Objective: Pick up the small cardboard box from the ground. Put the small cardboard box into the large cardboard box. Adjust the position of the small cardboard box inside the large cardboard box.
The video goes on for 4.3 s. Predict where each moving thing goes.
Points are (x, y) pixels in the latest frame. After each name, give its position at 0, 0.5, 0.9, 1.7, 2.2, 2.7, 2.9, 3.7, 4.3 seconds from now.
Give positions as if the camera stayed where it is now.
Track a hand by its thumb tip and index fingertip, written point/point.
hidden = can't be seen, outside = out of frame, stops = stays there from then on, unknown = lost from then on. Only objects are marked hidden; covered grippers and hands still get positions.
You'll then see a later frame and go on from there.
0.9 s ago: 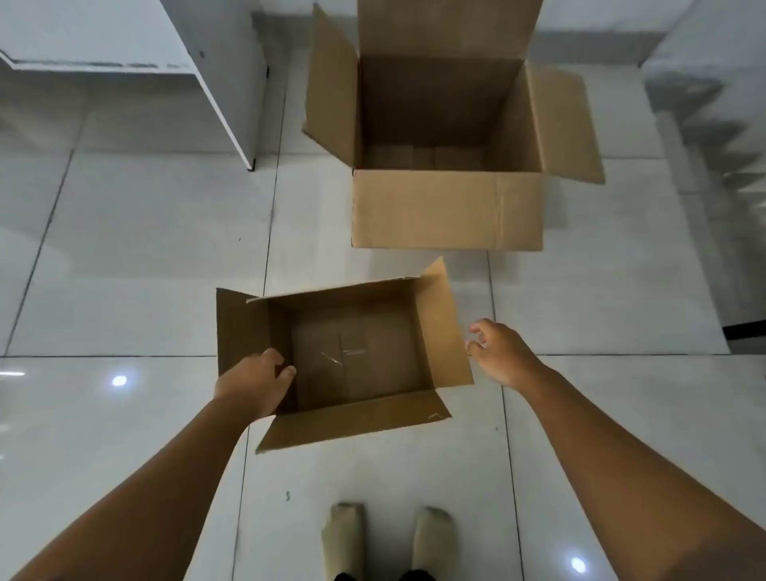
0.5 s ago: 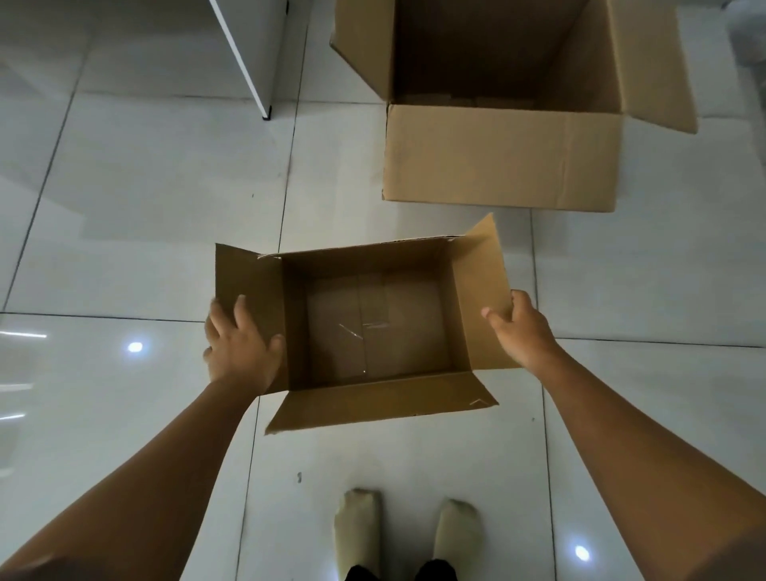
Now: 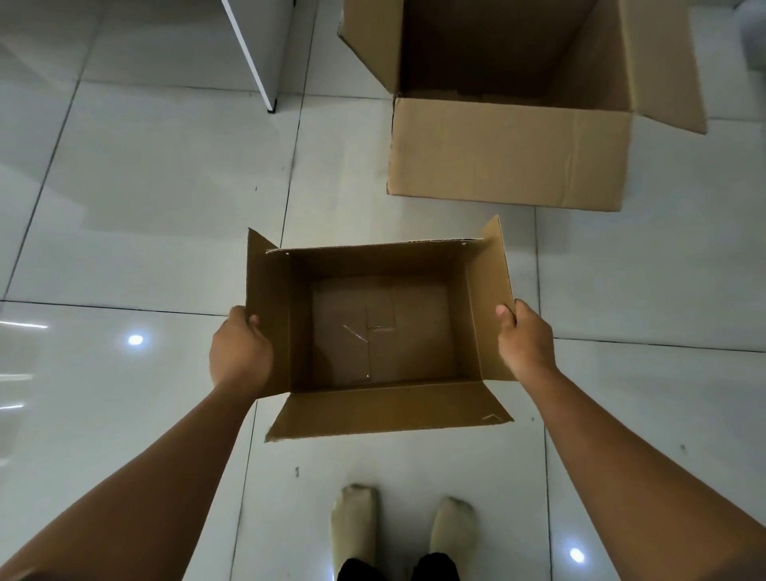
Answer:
small cardboard box: (381, 323) (481, 341) (739, 231) outside outside (515, 43) (506, 52) (505, 53) (458, 15)
large cardboard box: (512, 66) (512, 66) (512, 66) (512, 66) (512, 66) (512, 66) (512, 66) (496, 87) (448, 51)
left hand: (246, 315)/(247, 323) (216, 306)/(225, 327) (245, 70)/(259, 154) outside outside outside/(382, 3) (395, 1)/outside (443, 74)/(425, 76) (369, 37)/(357, 52)
right hand: (504, 303)/(501, 312) (726, 303)/(709, 330) outside outside outside (667, 16)/(664, 34) (644, 33)/(648, 41) (637, 85)/(643, 70) (558, 43)/(567, 35)

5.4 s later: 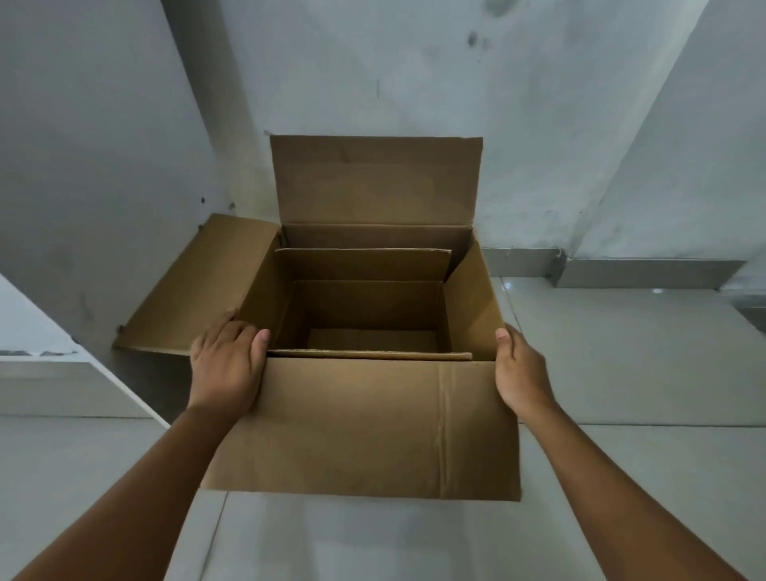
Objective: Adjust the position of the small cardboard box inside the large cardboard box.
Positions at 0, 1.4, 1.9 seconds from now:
small cardboard box: (373, 305) (361, 300) (346, 282)
large cardboard box: (373, 329) (377, 329) (355, 311)
left hand: (261, 330)/(262, 337) (207, 328)/(187, 324) (232, 314)/(168, 298)
right hand: (500, 329)/(499, 322) (505, 324)/(509, 314) (455, 304)/(457, 302)

